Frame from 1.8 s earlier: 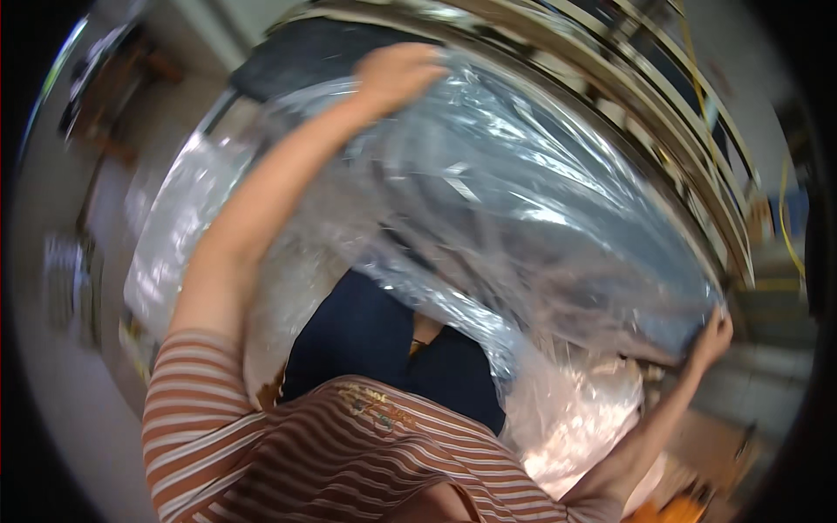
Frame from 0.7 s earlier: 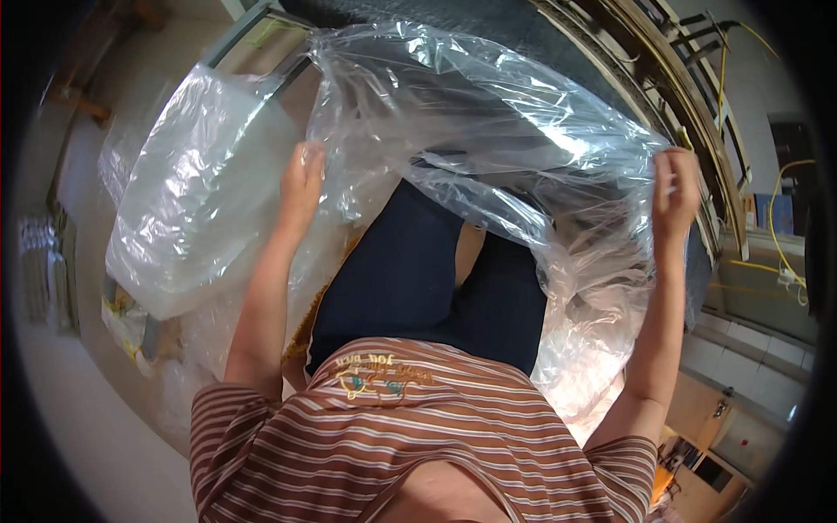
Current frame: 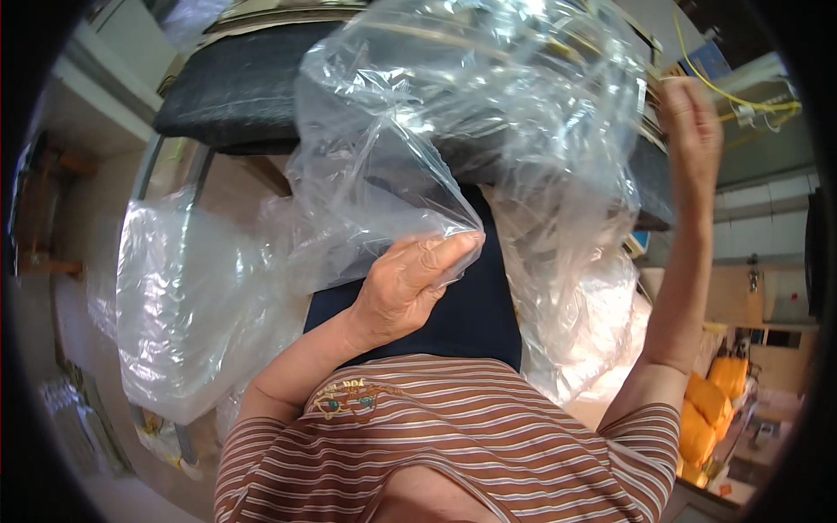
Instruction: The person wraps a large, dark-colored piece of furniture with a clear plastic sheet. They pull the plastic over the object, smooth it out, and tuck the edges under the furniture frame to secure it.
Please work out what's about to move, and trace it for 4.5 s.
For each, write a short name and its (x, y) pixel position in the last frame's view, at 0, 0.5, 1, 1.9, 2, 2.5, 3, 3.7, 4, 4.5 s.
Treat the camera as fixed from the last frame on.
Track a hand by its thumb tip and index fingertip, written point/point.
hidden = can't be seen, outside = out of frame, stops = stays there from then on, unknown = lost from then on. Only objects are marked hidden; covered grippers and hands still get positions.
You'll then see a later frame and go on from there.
large clear plastic sheet: (471, 131) (516, 166) (507, 172) (487, 204) (482, 204) (537, 258) (539, 210) (428, 188) (409, 165) (334, 164)
left hand: (452, 275)/(473, 237) (453, 250)/(440, 219) (437, 225)/(445, 201) (40, 148)/(50, 131) (82, 83)/(87, 74) (213, 62)/(208, 60) (163, 90)/(156, 87) (207, 51)/(210, 55) (204, 44)/(204, 43) (202, 46)/(203, 47)
right hand: (667, 99)/(658, 85) (474, 240)/(466, 235) (460, 228)/(449, 227) (510, 286)/(511, 284) (531, 331)/(531, 333) (704, 375)/(705, 377) (669, 191)/(675, 181) (625, 90)/(622, 86) (319, 201)/(310, 177) (397, 303)/(393, 293)

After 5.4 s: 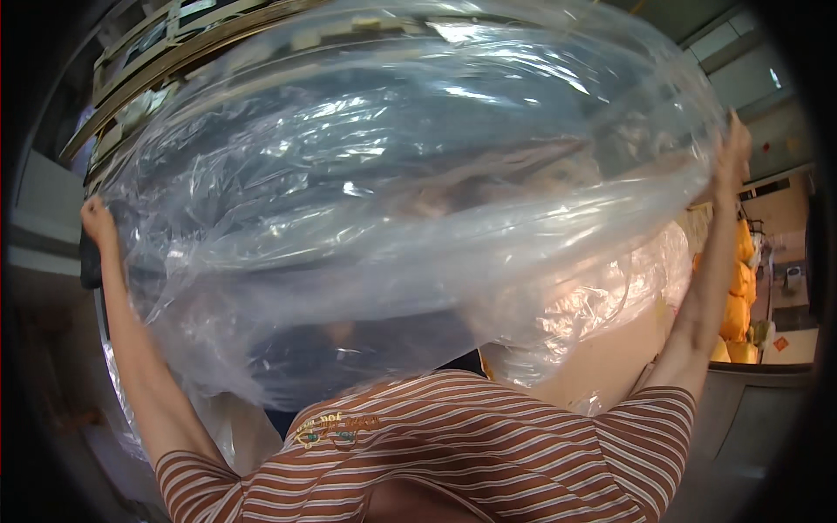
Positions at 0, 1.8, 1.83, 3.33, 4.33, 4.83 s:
large clear plastic sheet: (405, 203) (292, 201) (303, 201) (248, 191) (230, 245) (337, 233)
left hand: (102, 190)/(99, 191) (61, 252)/(60, 248) (74, 228)/(73, 225) (67, 186)/(77, 184) (66, 263)/(70, 257) (36, 254)/(36, 261)
right hand: (732, 138)/(740, 121) (553, 30)/(549, 26) (557, 44)/(556, 41) (538, 66)/(544, 71) (546, 90)/(545, 89) (439, 102)/(446, 105)

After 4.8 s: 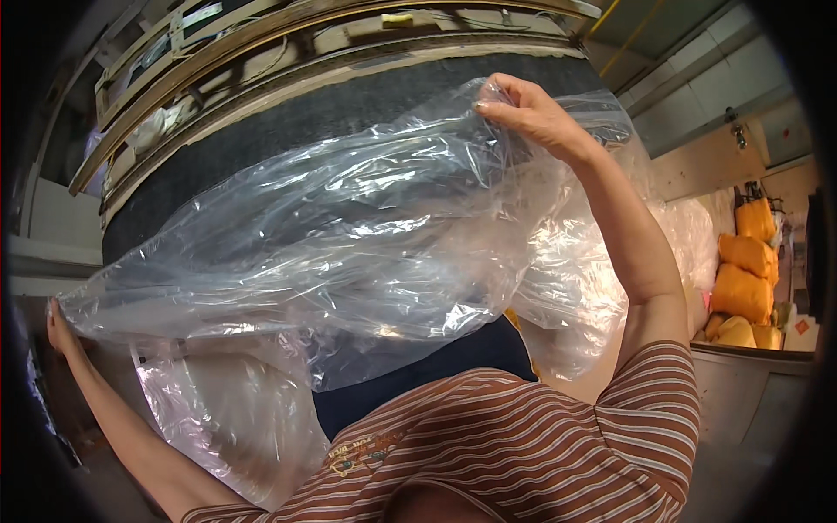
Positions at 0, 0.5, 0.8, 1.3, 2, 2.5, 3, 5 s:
large clear plastic sheet: (373, 248) (304, 241) (290, 248) (296, 257) (189, 366) (195, 397) (194, 401) (307, 211)
long wooden sealer press bar: (288, 24) (288, 24) (288, 24) (288, 24) (288, 24) (288, 24) (288, 24) (184, 111)
left hand: (52, 303)/(53, 308) (81, 262)/(81, 259) (82, 282)/(88, 277) (107, 329)/(85, 313) (129, 372)/(121, 381) (157, 388)/(150, 411) (155, 391)/(133, 401) (141, 163)/(145, 160)
right hand: (474, 107)/(480, 108) (575, 81)/(577, 78) (576, 79)/(583, 82) (582, 77)/(584, 75) (386, 54)/(367, 41) (127, 384)/(142, 386) (134, 386)/(151, 389) (410, 27)/(423, 40)

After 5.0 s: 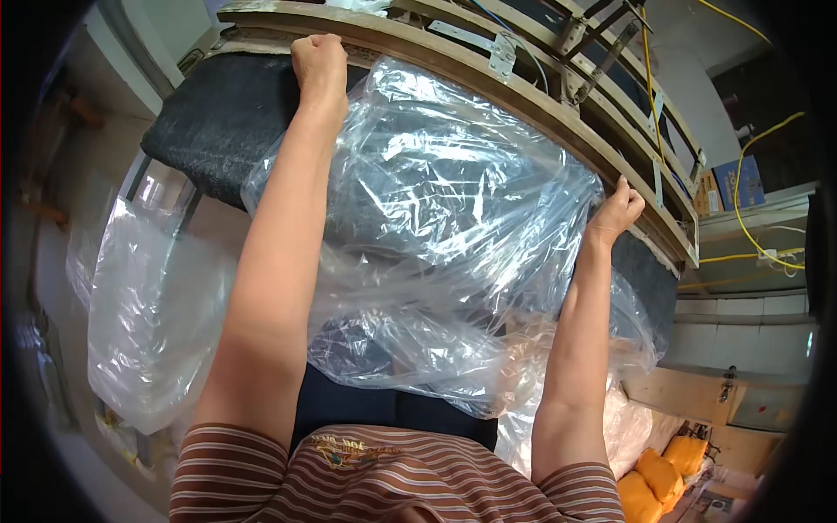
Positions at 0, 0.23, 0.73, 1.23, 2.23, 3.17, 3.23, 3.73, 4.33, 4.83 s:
large clear plastic sheet: (445, 242) (454, 241) (403, 267) (380, 278) (374, 401) (381, 374) (385, 374) (402, 393) (448, 400) (556, 411)
long wooden sealer press bar: (523, 98) (543, 65) stops
left hand: (337, 38)/(341, 40) (383, 44)/(367, 68) (239, 128)/(257, 136) (225, 170)/(221, 155) (253, 302)/(211, 307) (252, 284)/(246, 323) (256, 287)/(249, 328) (280, 305)/(253, 320) (298, 309)/(312, 303) (495, 406)/(528, 380)
right hand: (622, 178)/(618, 193) (617, 170)/(609, 184) (580, 229)/(583, 232) (571, 225)/(574, 230) (281, 285)/(290, 276) (294, 259)/(291, 269) (299, 262)/(295, 268) (326, 299)/(316, 290) (477, 267)/(466, 258) (520, 408)/(519, 386)

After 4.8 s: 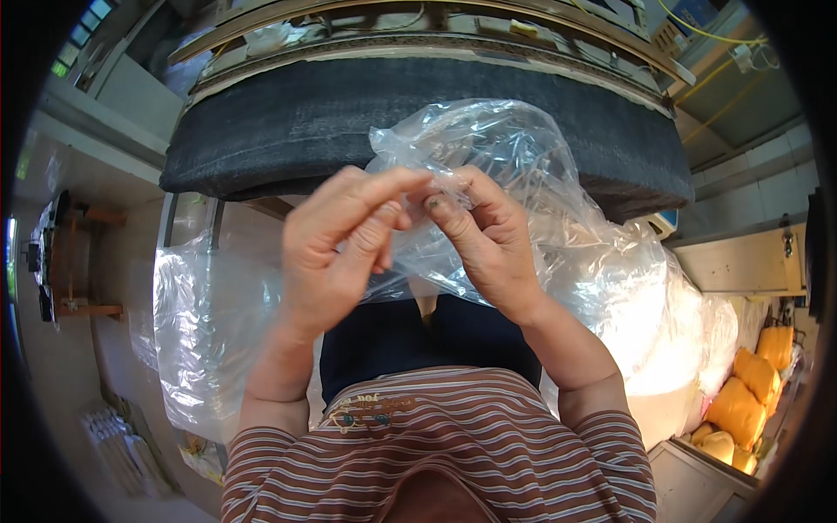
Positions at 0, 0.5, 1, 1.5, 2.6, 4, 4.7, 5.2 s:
large clear plastic sheet: (477, 209) (474, 189) (459, 184) (465, 171) (443, 186) (478, 218) (429, 254) (479, 265)
long wooden sealer press bar: outside outside outside (441, 32) hidden outside stops
left hand: (390, 208)/(404, 171) (432, 88)/(432, 98) (432, 42)/(422, 43) (433, 35)/(414, 47) (364, 105)/(358, 101) (303, 152)/(304, 132) (138, 127)/(129, 113) (470, 265)/(483, 245)
right hand: (427, 211)/(420, 192) (544, 90)/(531, 92) (512, 47)/(514, 51) (520, 44)/(540, 47) (484, 144)/(488, 136) (539, 234)/(540, 209) (566, 240)/(569, 231) (587, 318)/(596, 308)

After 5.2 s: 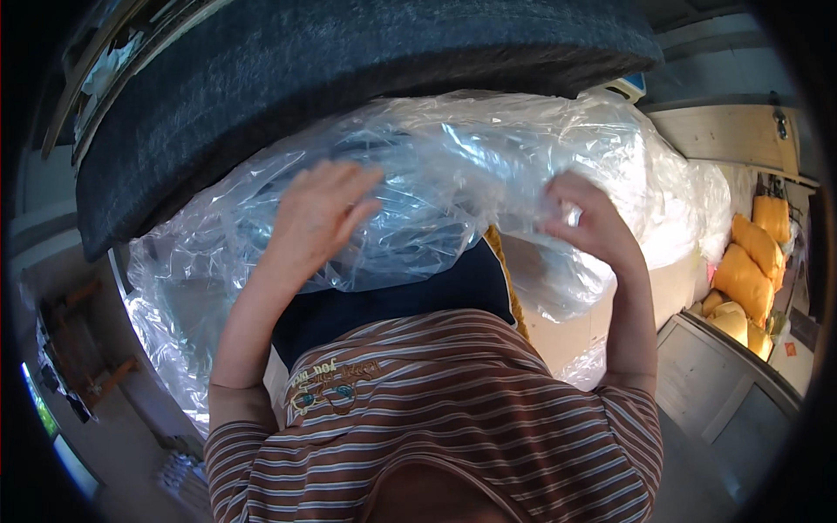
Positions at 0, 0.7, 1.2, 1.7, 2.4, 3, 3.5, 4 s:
large clear plastic sheet: (379, 203) (389, 206) (409, 189) (516, 181) (348, 143) (278, 152) (199, 212) (320, 165)
left hand: (365, 208)/(373, 178) (367, 149)/(361, 141) (138, 231)/(132, 221) (79, 242)/(81, 241) (91, 231)/(97, 230) (85, 168)/(85, 170) stops
right hand: (545, 229)/(555, 215) (475, 124)/(474, 117) (539, 193)/(549, 183) (753, 102)/(761, 98) outside outside (306, 379)/(280, 342) (539, 223)/(536, 205)

